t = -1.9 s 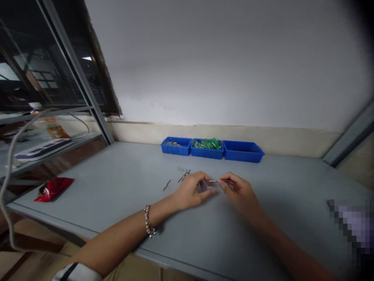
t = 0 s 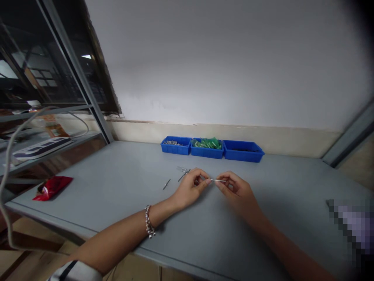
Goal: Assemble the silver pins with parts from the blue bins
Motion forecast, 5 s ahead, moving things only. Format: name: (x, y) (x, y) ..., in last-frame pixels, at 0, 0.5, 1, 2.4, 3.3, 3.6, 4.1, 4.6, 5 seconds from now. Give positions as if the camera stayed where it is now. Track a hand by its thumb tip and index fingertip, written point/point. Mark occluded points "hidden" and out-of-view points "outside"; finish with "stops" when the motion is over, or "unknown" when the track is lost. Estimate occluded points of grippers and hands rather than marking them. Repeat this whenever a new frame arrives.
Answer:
silver pin: hidden hidden hidden hidden (206, 174) (210, 179) stops
left hand: (211, 180)/(210, 182) (176, 137)/(179, 139) (170, 142)/(171, 144) (187, 162)/(187, 164) (205, 171)/(202, 169) (212, 182)/(208, 178) (210, 177)/(208, 185) (212, 180)/(210, 183) (210, 179)/(208, 180)

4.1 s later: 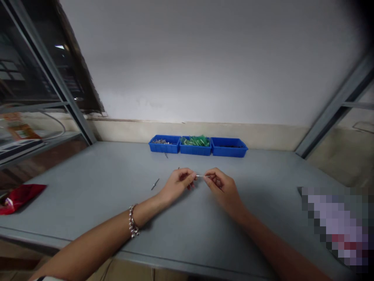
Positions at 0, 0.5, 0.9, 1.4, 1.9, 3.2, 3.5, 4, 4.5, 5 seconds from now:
silver pin: (166, 155) (166, 155) (166, 155) (166, 155) (166, 155) hidden hidden (193, 171) (196, 179) (198, 179)

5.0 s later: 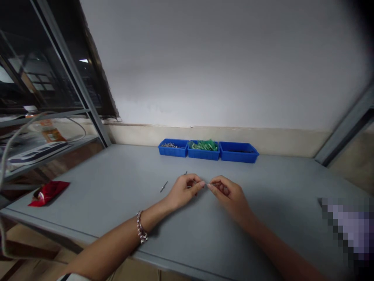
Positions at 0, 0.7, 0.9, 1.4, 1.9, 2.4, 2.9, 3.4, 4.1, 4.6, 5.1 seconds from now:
silver pin: hidden hidden hidden hidden hidden hidden hidden (187, 172) (209, 184) stops
left hand: (207, 183)/(203, 189) (203, 180)/(202, 189) (204, 182)/(203, 189) (169, 138)/(171, 137) (169, 146)/(169, 148) (181, 159)/(178, 159) (186, 181)/(183, 181) (191, 173)/(190, 176) (211, 187)/(211, 192) (208, 179)/(207, 195) (208, 182)/(206, 190)
right hand: (211, 186)/(211, 189) (211, 184)/(212, 188) (212, 185)/(211, 187) (214, 182)/(213, 176) (216, 180)/(213, 176) (216, 180)/(213, 177) (216, 180)/(213, 178) (215, 181)/(212, 180) (212, 184)/(213, 189) (214, 183)/(214, 187) (214, 183)/(213, 184)

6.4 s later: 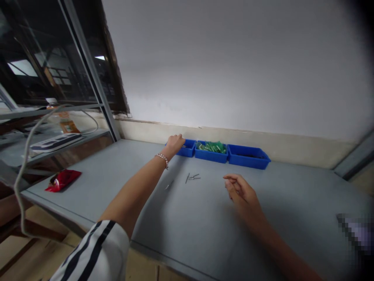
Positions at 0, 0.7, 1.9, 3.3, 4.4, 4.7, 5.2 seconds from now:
silver pin: (169, 184) (168, 182) (213, 187) (214, 190) hidden hidden hidden
left hand: (180, 143)/(181, 145) (171, 188)/(168, 185) (212, 188)/(211, 194) (213, 188)/(212, 195) unknown
right hand: (227, 182)/(223, 179) (224, 184)/(220, 183) (217, 189)/(217, 193) (217, 190)/(218, 195) (223, 186)/(219, 184) stops

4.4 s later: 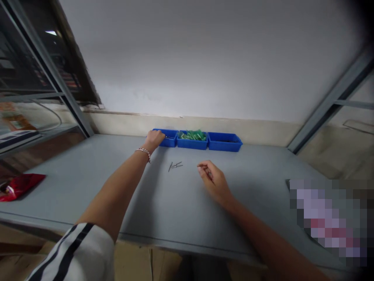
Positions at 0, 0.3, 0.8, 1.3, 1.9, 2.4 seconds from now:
silver pin: (171, 166) (171, 166) (168, 165) (166, 164) (192, 172) (195, 170)
right hand: (200, 169)/(198, 169) (200, 169)/(198, 168) (202, 167)/(199, 168) (201, 169)/(198, 173) (196, 174)/(197, 178) (199, 172)/(200, 176)

